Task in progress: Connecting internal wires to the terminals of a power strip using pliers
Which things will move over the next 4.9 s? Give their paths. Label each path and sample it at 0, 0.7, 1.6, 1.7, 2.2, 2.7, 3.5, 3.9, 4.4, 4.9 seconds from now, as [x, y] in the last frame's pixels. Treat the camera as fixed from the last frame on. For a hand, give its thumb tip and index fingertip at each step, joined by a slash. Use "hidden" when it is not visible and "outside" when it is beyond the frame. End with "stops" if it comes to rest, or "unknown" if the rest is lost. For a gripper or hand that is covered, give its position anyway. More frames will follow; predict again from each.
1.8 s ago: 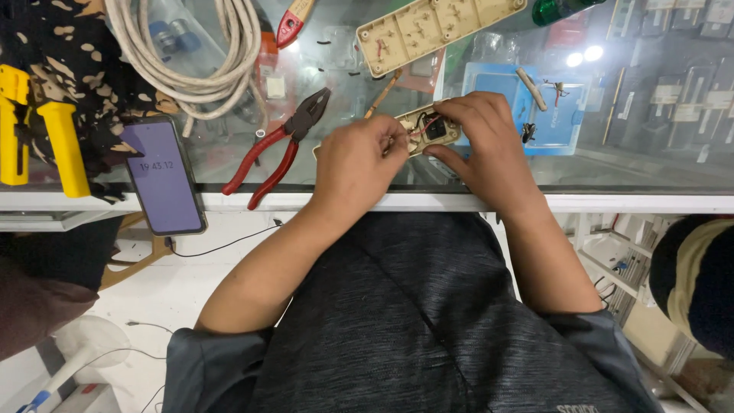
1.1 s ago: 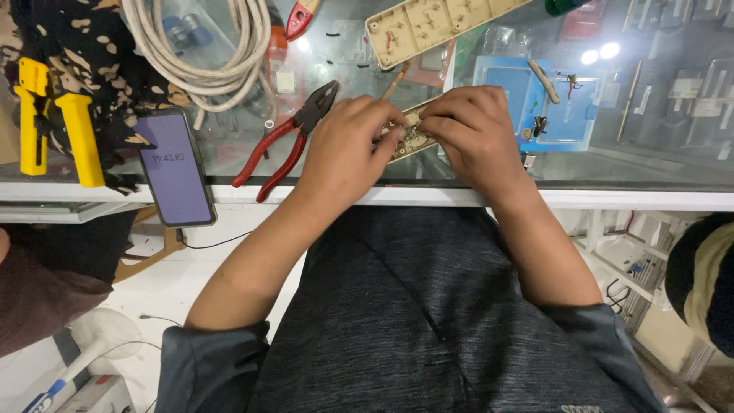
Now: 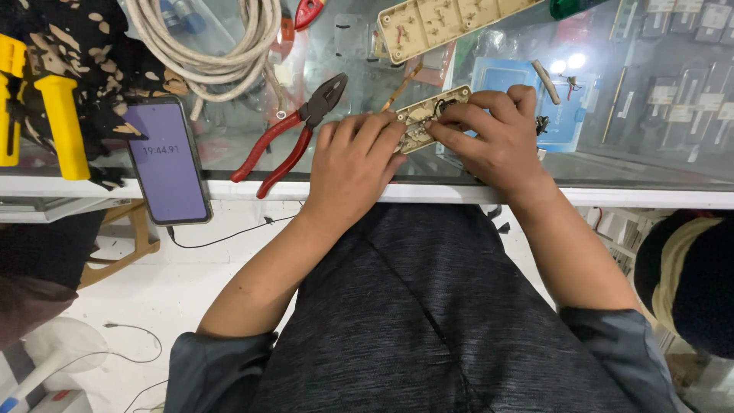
copper contact strip: [400, 88] [400, 88] [400, 88] [400, 88] [400, 88] [413, 77] [439, 131] [435, 132] [433, 131] [440, 132]
left hand: [404, 151]/[402, 126] [406, 152]/[403, 122] [346, 179]/[351, 167] [344, 174]/[348, 165] [379, 149]/[378, 130] [406, 84]/[411, 81] [423, 137]/[427, 135] [417, 136]/[422, 138] [415, 140]/[422, 139] [420, 137]/[431, 134]
right hand: [434, 113]/[433, 128] [434, 119]/[431, 131] [483, 127]/[447, 130] [509, 121]/[471, 118] [531, 112]/[516, 101] [461, 139]/[468, 90] [464, 128]/[467, 121] [460, 125]/[459, 130] [452, 119]/[454, 129] [457, 118]/[459, 135]

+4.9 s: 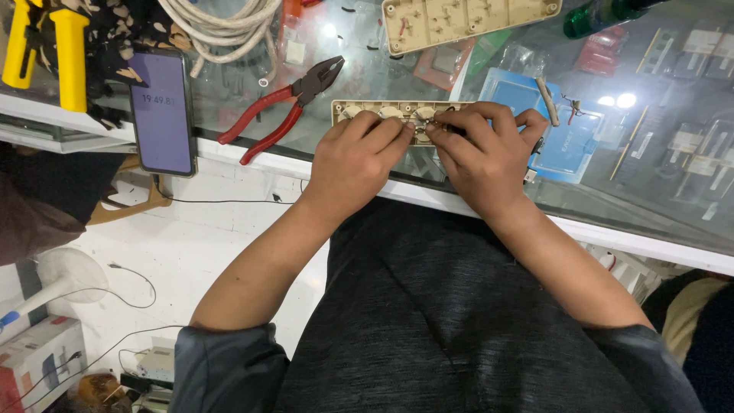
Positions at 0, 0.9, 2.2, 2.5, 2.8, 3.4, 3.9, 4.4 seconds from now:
copper contact strip: [417, 128] [374, 130] [373, 125] [374, 125] [375, 125] [382, 127] [389, 130] [388, 131]
left hand: [397, 130]/[410, 130] [337, 144]/[339, 140] [331, 130]/[341, 120] [340, 140]/[352, 125] [340, 140]/[353, 125] [351, 124]/[339, 100] [376, 139]/[348, 99] [375, 135]/[356, 98]
right hand: [434, 117]/[434, 134] [404, 122]/[405, 125] [402, 122]/[401, 122] [402, 123]/[402, 123] [401, 121]/[402, 122] [433, 118]/[441, 103] [406, 130]/[439, 105] [403, 134]/[425, 115]

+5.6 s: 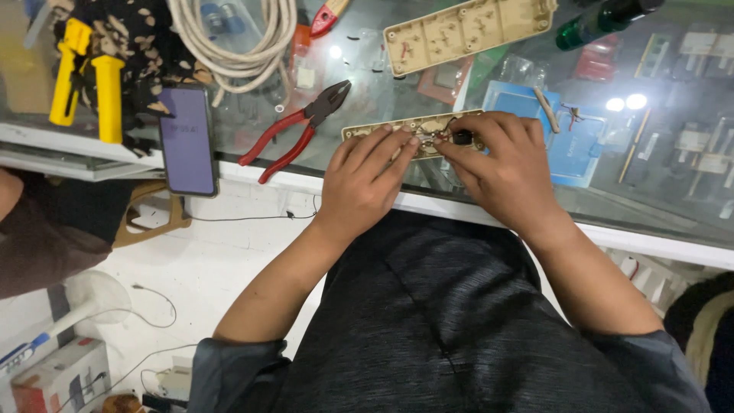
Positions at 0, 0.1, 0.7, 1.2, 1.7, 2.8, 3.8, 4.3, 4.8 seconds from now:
beige power strip body with sockets and switch: [414, 138] [415, 140] [414, 143] [408, 141] [430, 129] [479, 65] [482, 68] [479, 67] [502, 60]
red-handled pliers: [305, 119] [305, 119] [318, 126] [397, 199] [367, 215] [471, 119] [474, 113] [499, 107] [366, 142]
left hand: [406, 159]/[419, 141] [342, 146]/[349, 127] [317, 153]/[305, 127] [401, 226]/[384, 182] [377, 249]/[355, 195] [429, 173]/[475, 108] [441, 163]/[487, 95] [456, 161]/[510, 93] [366, 172]/[368, 137]
right hand: [445, 148]/[439, 146] [451, 148]/[442, 138] [448, 160]/[453, 107] [437, 174]/[443, 124] [458, 168]/[470, 107] [495, 120]/[517, 57] [486, 120]/[518, 58] [489, 120]/[518, 64] [517, 125]/[563, 49]

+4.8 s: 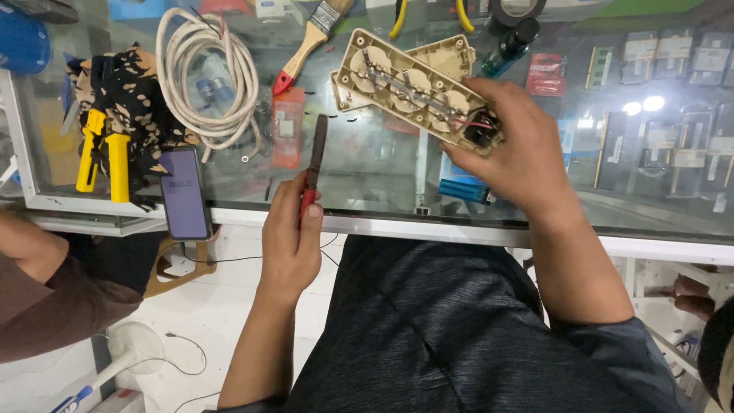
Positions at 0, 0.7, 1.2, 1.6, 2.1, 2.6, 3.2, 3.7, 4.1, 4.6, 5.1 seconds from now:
beige power strip body with sockets and switch: [420, 94] [348, 169] [329, 188] [330, 185] [326, 182] [322, 189] [338, 168] [325, 180] [323, 179] [347, 174] [374, 159]
red-handled pliers: [311, 178] [224, 148] [211, 149] [216, 141] [209, 146] [200, 167] [229, 147] [216, 166] [206, 169] [261, 154] [240, 181]
left hand: [308, 203]/[315, 173] [284, 183]/[274, 151] [262, 199]/[257, 152] [266, 189]/[256, 149] [245, 194]/[252, 151] [231, 221]/[248, 160] [256, 177]/[264, 151] [249, 196]/[255, 161] [243, 204]/[248, 168] [281, 184]/[284, 162] [240, 206]/[261, 172]
right hand: [449, 147]/[466, 79] [393, 200]/[407, 161] [372, 215]/[377, 178] [367, 217]/[370, 169] [362, 223]/[367, 162] [370, 223]/[364, 149] [368, 208]/[383, 141] [358, 209]/[358, 196] [359, 202]/[361, 200] [374, 190]/[365, 185] [393, 194]/[411, 177]

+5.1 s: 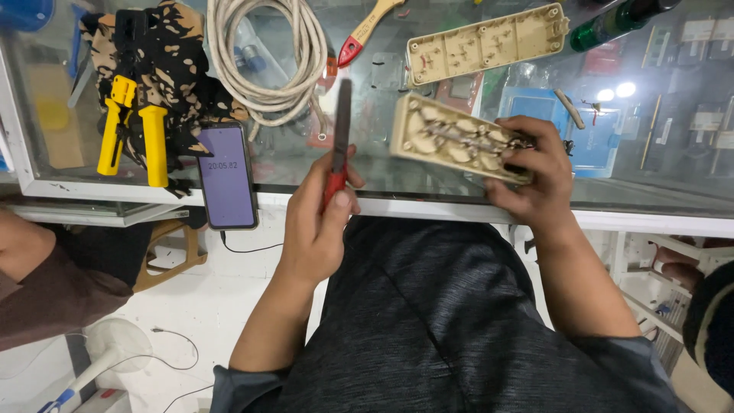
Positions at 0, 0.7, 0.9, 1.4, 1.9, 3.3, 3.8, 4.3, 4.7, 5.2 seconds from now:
beige power strip body with sockets and switch: [462, 140] [476, 95] [433, 131] [436, 130] [468, 137] [438, 149] [433, 157] [436, 155] [437, 153] [444, 152]
red-handled pliers: [338, 163] [381, 168] [374, 170] [366, 173] [372, 162] [352, 142] stops
left hand: [342, 191]/[350, 153] [381, 187]/[378, 146] [377, 186]/[373, 147] [377, 191]/[372, 150] [374, 180]/[368, 149] [421, 168]/[405, 130] [409, 167]/[400, 160] [413, 167]/[403, 159] [415, 166]/[406, 152] [428, 170]/[411, 148]
right hand: [482, 178]/[508, 158] [513, 151]/[527, 114] [454, 164]/[459, 136] [460, 168]/[564, 78] [490, 160]/[574, 86] [496, 173]/[509, 123] [493, 177]/[500, 146] [493, 175]/[502, 142] [493, 174]/[502, 137] [496, 159]/[495, 138]

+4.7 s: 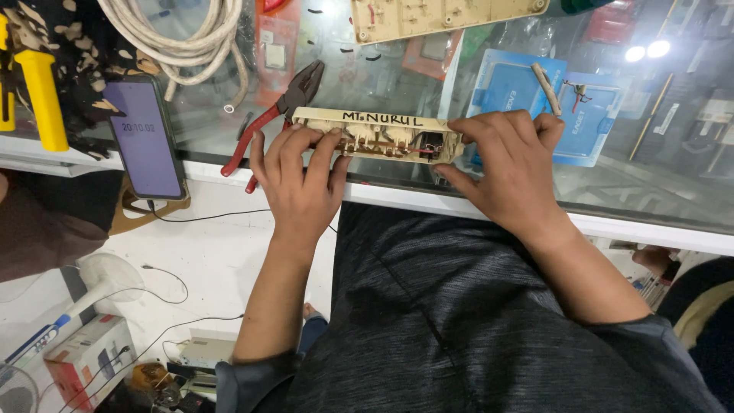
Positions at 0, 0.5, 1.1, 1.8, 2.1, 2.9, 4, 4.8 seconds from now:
beige power strip body with sockets and switch: [376, 135] [381, 136] [379, 137] [380, 135] [381, 136] [383, 139] [386, 138] [390, 169]
left hand: [351, 148]/[339, 131] [361, 156]/[344, 127] [413, 158]/[404, 129] [412, 157]/[406, 124] [412, 156]/[407, 124] [425, 159]/[431, 146] [421, 133]/[422, 130] [421, 113]/[423, 118]
right hand: [442, 163]/[449, 124] [441, 149]/[442, 124] [433, 151]/[438, 130] [428, 154]/[439, 131] [427, 149]/[435, 138] [437, 157]/[437, 125] [436, 148]/[439, 133] [441, 133]/[436, 142]

